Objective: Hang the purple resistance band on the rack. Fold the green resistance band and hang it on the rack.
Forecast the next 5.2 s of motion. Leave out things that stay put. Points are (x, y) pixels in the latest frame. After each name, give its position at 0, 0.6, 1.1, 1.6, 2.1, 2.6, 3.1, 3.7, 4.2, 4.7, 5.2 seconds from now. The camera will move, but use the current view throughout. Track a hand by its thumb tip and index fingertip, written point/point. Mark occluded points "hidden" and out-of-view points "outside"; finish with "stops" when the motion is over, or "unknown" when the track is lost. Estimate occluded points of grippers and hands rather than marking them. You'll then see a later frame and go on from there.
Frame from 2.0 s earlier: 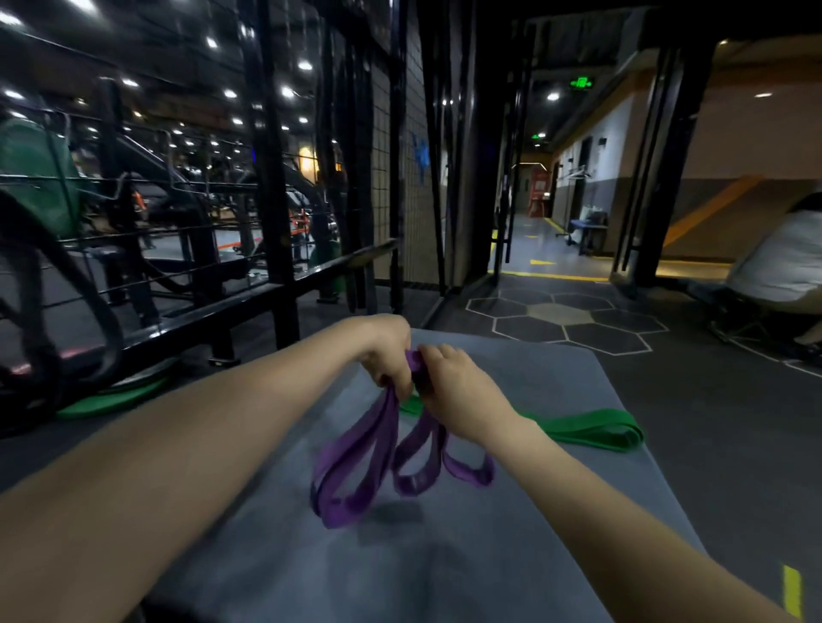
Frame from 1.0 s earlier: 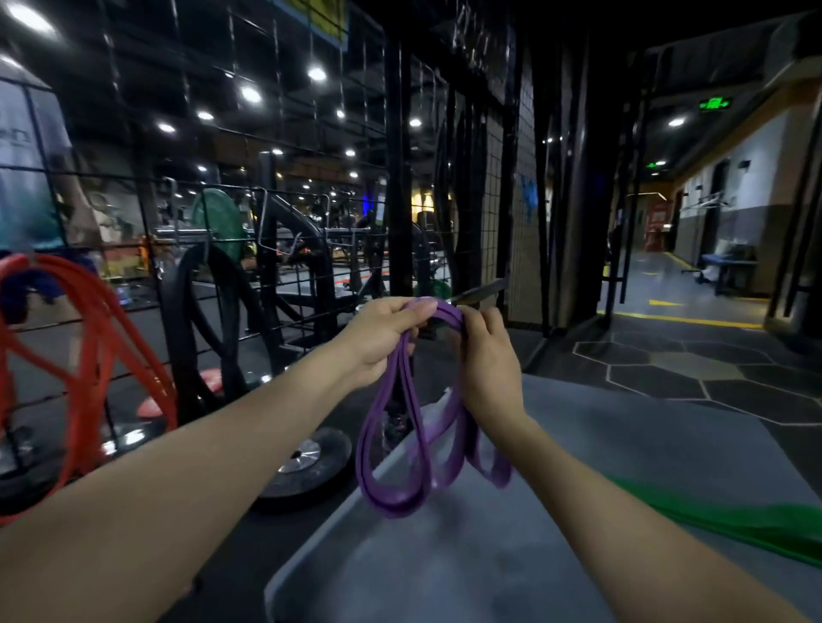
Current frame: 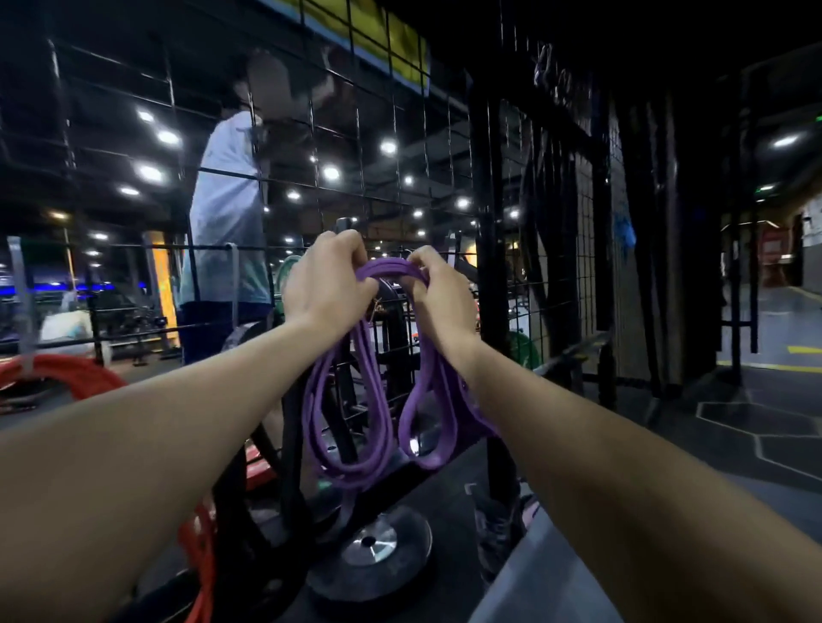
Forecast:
purple resistance band: (389, 372) (373, 403) (406, 383) (391, 404) (389, 405) (374, 393) stops
left hand: (368, 275)/(364, 266) (340, 313)/(343, 295) (375, 325)/(344, 314) (333, 344)/(335, 303) (339, 400)/(349, 379) (373, 424)/(377, 410) (702, 609)/(678, 571) outside/(726, 592) (702, 601)/(649, 586) (706, 612)/(663, 589) (626, 612)/(609, 595)
right hand: (406, 273)/(402, 270) (390, 317)/(384, 301) (397, 332)/(379, 304) (379, 375)/(390, 353) (400, 403)/(385, 384) (428, 411)/(429, 372) (807, 617)/(803, 561) outside outside outside outside

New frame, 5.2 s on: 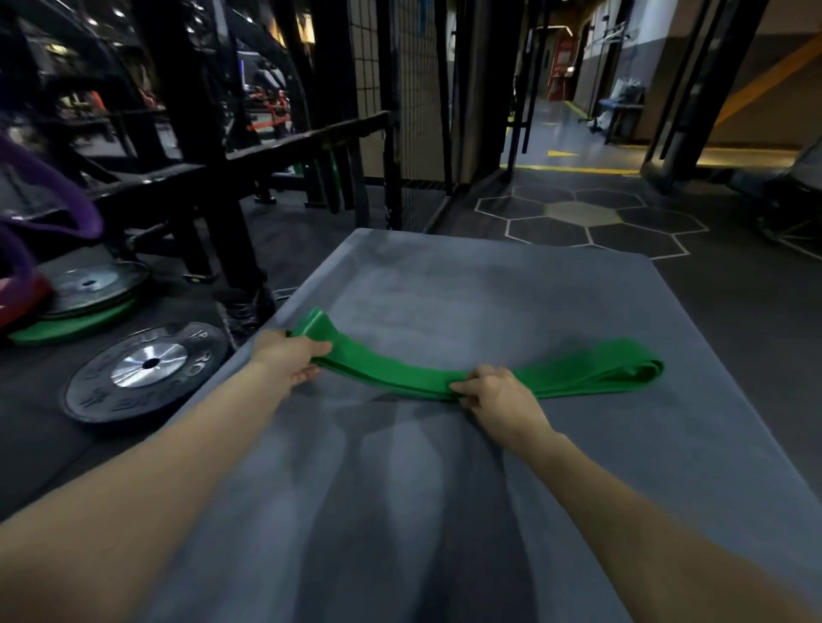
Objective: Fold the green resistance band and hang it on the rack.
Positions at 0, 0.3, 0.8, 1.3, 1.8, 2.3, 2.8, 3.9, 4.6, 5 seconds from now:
green resistance band: (482, 379) (420, 403) (475, 372) (520, 374) (518, 374) (527, 371) (503, 344) (17, 48) outside outside
left hand: (329, 347)/(315, 338) (280, 339)/(250, 324) (453, 338)/(453, 284) (456, 389)/(434, 347) (465, 389)/(446, 370) (471, 401)/(448, 373) (473, 301)/(431, 253) outside outside outside
right hand: (462, 395)/(448, 380) (353, 367)/(354, 352) (453, 275)/(461, 291) (583, 318)/(603, 324) (576, 323)/(583, 306) (486, 377)/(485, 372) (505, 279)/(503, 258) outside outside outside

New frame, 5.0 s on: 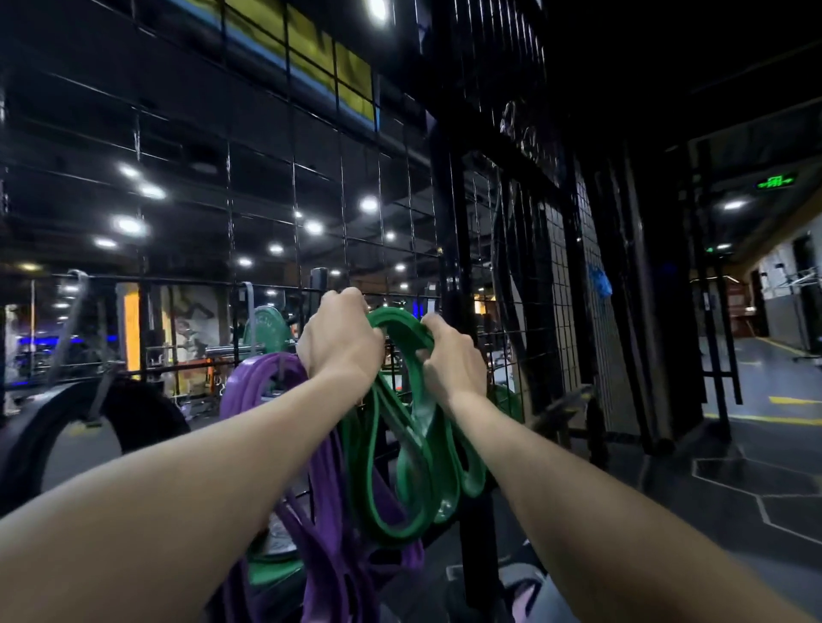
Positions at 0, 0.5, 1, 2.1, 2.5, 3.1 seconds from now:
green resistance band: (408, 424) (420, 443) (403, 447) (419, 435) (417, 440) (405, 444)
left hand: (374, 323)/(363, 305) (385, 342)/(364, 333) (375, 343)/(372, 321) (368, 401)/(373, 364) (356, 494)/(367, 497) (338, 532)/(377, 493)
right hand: (434, 345)/(417, 328) (414, 344)/(417, 326) (394, 339)/(388, 350) (407, 425)/(409, 406) (412, 457)/(425, 425) (411, 453)/(411, 419)

